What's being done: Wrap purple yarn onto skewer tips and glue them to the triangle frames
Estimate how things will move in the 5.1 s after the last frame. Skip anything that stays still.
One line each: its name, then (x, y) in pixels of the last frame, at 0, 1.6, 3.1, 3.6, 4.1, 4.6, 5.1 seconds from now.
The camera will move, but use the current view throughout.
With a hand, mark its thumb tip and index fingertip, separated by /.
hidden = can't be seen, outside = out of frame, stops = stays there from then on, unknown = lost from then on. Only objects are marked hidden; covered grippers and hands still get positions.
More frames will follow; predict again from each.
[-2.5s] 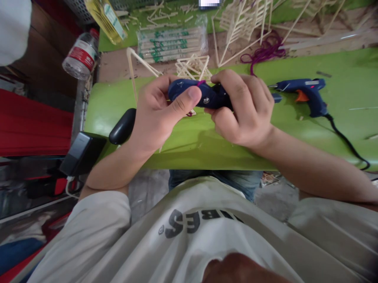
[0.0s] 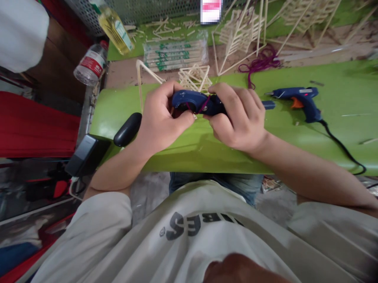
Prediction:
blue pipe cutter: (211, 105) hidden (241, 127) (238, 130) (256, 125) (260, 121) (247, 126)
wooden skewer: (194, 117) (154, 104) hidden (171, 117) (165, 109) (154, 96) (183, 120)
length of purple yarn: (203, 105) (181, 86) hidden (181, 109) (186, 111) (187, 112) (197, 133)
left hand: (190, 115)/(185, 105) (150, 61)/(167, 78) unknown

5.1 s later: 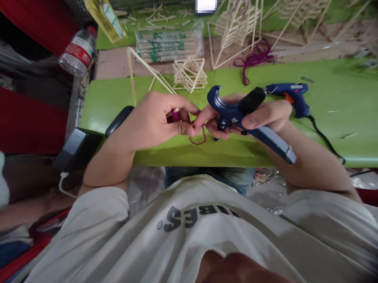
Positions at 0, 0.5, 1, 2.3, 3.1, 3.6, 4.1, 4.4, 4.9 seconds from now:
blue pipe cutter: (239, 118) (239, 118) (238, 117) (231, 190) (202, 150) (200, 146) (200, 142) (201, 146) (201, 148)
wooden skewer: (176, 112) (170, 113) (177, 114) (168, 103) (174, 119) (175, 118) (178, 118) (180, 127) (186, 125)
length of purple yarn: (190, 126) (190, 124) (190, 126) (192, 119) (176, 123) (177, 122) (177, 122) (183, 128) (186, 138)
left hand: (199, 133)/(200, 120) (186, 127)/(185, 128) (201, 129)/(198, 123) (193, 111)/(189, 116) (193, 124)/(191, 129) (194, 124)/(191, 128) (199, 124)/(191, 123) (206, 144)/(208, 102) (205, 143)/(191, 142)
right hand: (246, 125)/(226, 129) (244, 124)/(198, 125) (242, 132)/(210, 129) (246, 225)/(207, 204) (187, 162)/(188, 161) (186, 156)/(191, 164) (203, 149)/(199, 163) (209, 155)/(197, 172) (209, 165)/(194, 175)

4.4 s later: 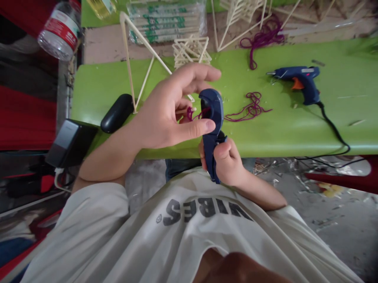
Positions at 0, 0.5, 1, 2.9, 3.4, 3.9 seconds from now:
blue pipe cutter: (212, 134) (213, 136) (218, 147) (225, 65) (227, 61) (227, 61)
wooden skewer: (188, 112) (194, 111) (193, 122) (161, 80) (170, 85) hidden
length of purple yarn: (190, 114) (194, 126) (194, 126) (169, 74) (183, 97) hidden
left hand: (218, 132)/(220, 83) (216, 130)/(199, 130) (214, 152)/(190, 144) (181, 93)/(184, 72) (188, 65)/(177, 76) unknown
right hand: (220, 144)/(203, 163) (221, 155)/(201, 167) (215, 168)/(197, 158) (231, 60)/(230, 68) (182, 112)/(188, 116) (202, 91)/(199, 107)

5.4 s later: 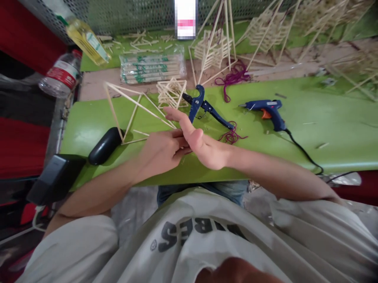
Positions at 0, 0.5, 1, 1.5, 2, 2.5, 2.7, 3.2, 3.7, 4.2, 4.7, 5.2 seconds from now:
wooden skewer: (145, 134) (159, 138) (166, 141) (172, 143) (170, 140) (134, 126) (137, 127) (138, 127) (136, 126) (161, 132) (162, 141) (167, 137)
length of purple yarn: (182, 147) (161, 137) (168, 141) (172, 144) (177, 135) (178, 135) (177, 132) (178, 136) (179, 130) (178, 126) (180, 130) (176, 135)
left hand: (185, 145)/(187, 147) (172, 138)/(165, 146) unknown
right hand: (196, 129)/(164, 111) (198, 109)/(208, 120) unknown

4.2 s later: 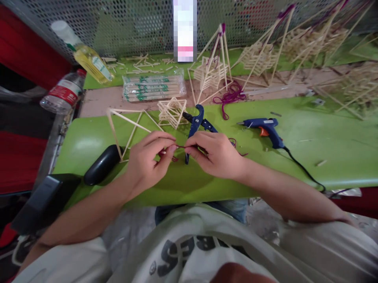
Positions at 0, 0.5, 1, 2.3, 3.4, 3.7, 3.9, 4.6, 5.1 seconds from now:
wooden skewer: (162, 153) (163, 162) (168, 157) (168, 161) (164, 158) (163, 157) (160, 155) (165, 157) (165, 156)
length of purple yarn: (180, 147) (181, 151) (177, 155) (179, 155) (178, 154) (180, 152) (179, 152) (176, 158) (177, 156)
left hand: (173, 147)/(177, 148) (177, 155)/(180, 155) (179, 154)/(182, 154) (175, 154)/(178, 158) (183, 157)/(183, 154) (179, 156)/(181, 154) (175, 153)/(177, 153) (172, 161)/(173, 160) (174, 164)/(179, 154)
right hand: (188, 148)/(186, 150) (189, 148)/(187, 150) (185, 153)/(186, 154) (182, 157)/(182, 161) (178, 156)/(184, 160) (181, 155)/(185, 158) (180, 155)/(186, 156) (184, 161)/(178, 161) (175, 163)/(183, 159)

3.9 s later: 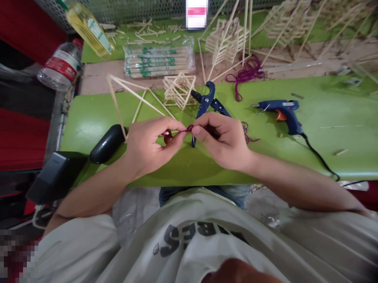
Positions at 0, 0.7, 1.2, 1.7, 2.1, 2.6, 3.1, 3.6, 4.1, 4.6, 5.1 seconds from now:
wooden skewer: (166, 134) (171, 136) (172, 134) (172, 134) (170, 135) (170, 136) (168, 136) (172, 138) (174, 140) stops
length of purple yarn: (187, 130) (183, 137) (185, 134) (183, 132) (184, 134) (186, 134) (185, 135) (181, 136) (181, 140) (179, 142) (179, 142)
left hand: (182, 132)/(185, 132) (178, 141)/(180, 139) (182, 143)/(188, 132) (186, 136)/(184, 136) (181, 138)/(185, 139) (181, 136)/(182, 138) (179, 137)/(181, 137) (189, 143)/(192, 133) (189, 142)/(189, 140) (188, 145)/(183, 145) (188, 146)/(184, 143)
right hand: (189, 132)/(195, 136) (192, 141)/(185, 140) (184, 140)/(192, 138) (182, 144)/(190, 136) (186, 141)/(191, 138) (187, 140)/(191, 138) (186, 142)/(193, 138) (186, 145)/(191, 142) (187, 146)/(190, 143) (185, 148)/(190, 143) (190, 147)/(192, 145)

